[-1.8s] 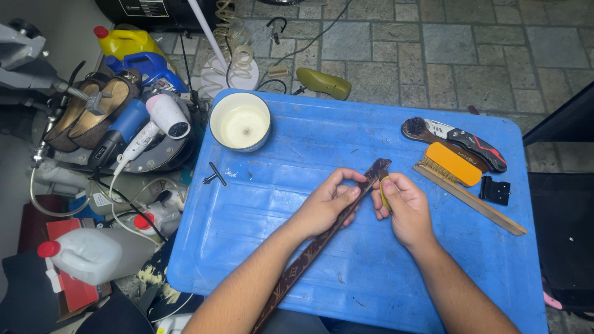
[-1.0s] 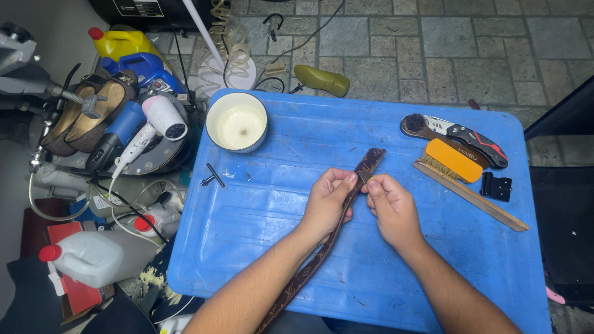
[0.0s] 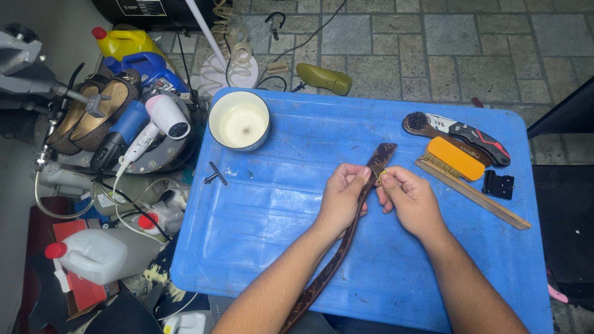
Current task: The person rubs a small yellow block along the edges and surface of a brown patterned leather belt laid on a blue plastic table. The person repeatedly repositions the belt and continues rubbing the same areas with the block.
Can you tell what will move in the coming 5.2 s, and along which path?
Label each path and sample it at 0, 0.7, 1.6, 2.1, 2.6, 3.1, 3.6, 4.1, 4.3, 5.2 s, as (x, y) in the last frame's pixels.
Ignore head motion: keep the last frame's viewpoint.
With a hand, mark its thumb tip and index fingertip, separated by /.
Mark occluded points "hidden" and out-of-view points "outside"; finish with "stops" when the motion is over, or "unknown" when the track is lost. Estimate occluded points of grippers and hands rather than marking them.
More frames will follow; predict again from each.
small yellow block-like blade tool: (381, 176) (377, 184) (374, 185) (374, 185) (367, 193) (377, 182) (368, 191) (366, 196) (379, 177) (367, 190)
right hand: (384, 176)/(377, 184) (380, 181)/(373, 190) (377, 183)/(371, 192) (376, 185)/(370, 194) (369, 193)/(364, 199) (384, 178)/(375, 187) (370, 191)/(363, 194) (370, 196)/(364, 201) (386, 180)/(378, 190) (370, 193)/(364, 198)

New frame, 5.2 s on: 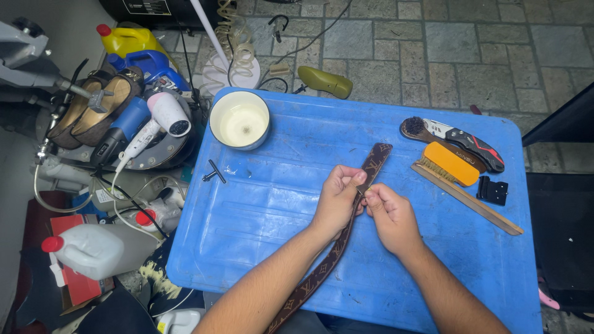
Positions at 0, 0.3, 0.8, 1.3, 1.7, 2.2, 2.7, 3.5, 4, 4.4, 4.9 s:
small yellow block-like blade tool: (367, 192) (366, 194) (388, 180) (376, 187) (372, 191) (372, 193) (379, 183) (385, 176) (379, 181) stops
left hand: (363, 173)/(363, 176) (363, 173)/(363, 177) (374, 189)/(374, 189) (365, 175)/(366, 188) (365, 175)/(366, 189) (366, 175)/(367, 192) (365, 175)/(362, 176) (372, 171)/(367, 176) stops
right hand: (369, 195)/(363, 199) (369, 196)/(363, 201) (392, 178)/(384, 186) (374, 192)/(366, 195) (373, 195)/(365, 199) (372, 197)/(366, 205) (380, 183)/(373, 190) (391, 172)/(384, 179) (382, 180)/(373, 184) stops

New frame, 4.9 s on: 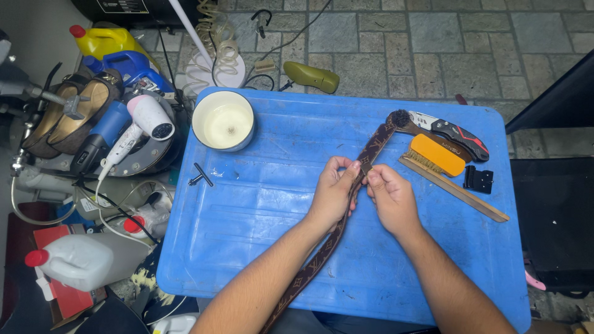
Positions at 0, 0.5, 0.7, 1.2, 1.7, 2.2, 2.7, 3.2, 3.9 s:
small yellow block-like blade tool: (368, 175) (365, 180) (361, 183) (371, 174) (367, 178) (366, 179) (375, 177) (384, 170) (373, 173)

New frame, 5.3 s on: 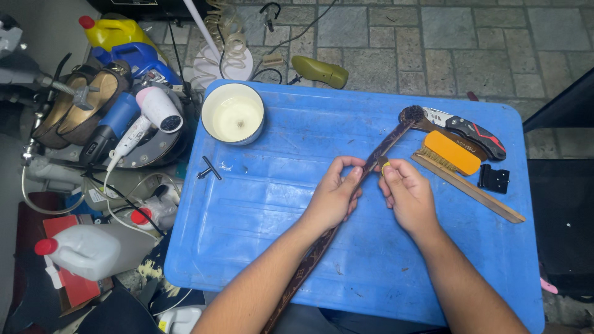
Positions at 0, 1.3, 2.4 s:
brown patterned leather belt: (328, 236) (364, 188) (345, 241)
small yellow block-like blade tool: (385, 166) (390, 187) (368, 184)
left hand: (362, 167)/(365, 164) (364, 201)/(359, 185) (345, 184)/(352, 166)
right hand: (390, 169)/(378, 170) (381, 180)/(382, 181) (347, 196)/(358, 180)

